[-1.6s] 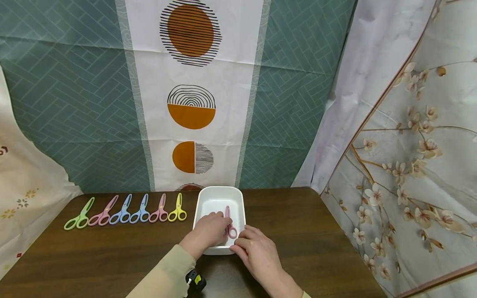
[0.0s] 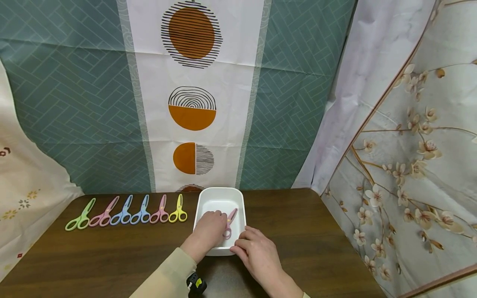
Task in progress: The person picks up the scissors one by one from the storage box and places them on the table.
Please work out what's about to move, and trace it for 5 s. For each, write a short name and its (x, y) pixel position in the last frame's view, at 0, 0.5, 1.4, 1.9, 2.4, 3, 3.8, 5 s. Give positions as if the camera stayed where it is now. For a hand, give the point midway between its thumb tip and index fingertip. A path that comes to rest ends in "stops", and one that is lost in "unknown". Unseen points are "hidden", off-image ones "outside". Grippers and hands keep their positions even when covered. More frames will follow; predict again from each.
pink scissors: (228, 223) (227, 217) (209, 212) (194, 216) (178, 222) (167, 236) (164, 245) (165, 243)
left hand: (220, 228) (218, 220) (200, 218) (185, 221) (171, 228) (158, 241) (155, 252) (165, 261)

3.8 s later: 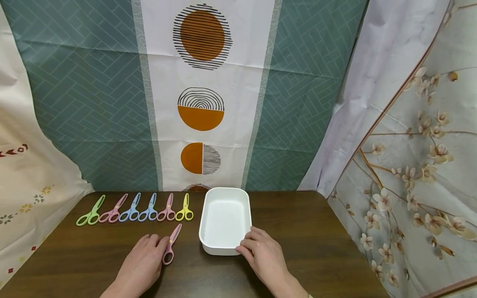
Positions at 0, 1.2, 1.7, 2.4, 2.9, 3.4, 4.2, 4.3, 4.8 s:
pink scissors: (171, 243) (172, 241) (165, 241) (139, 242) (121, 243) (97, 244) (76, 245) stops
left hand: (162, 250) (171, 259) (170, 266) (143, 267) (125, 264) (102, 264) (81, 268) stops

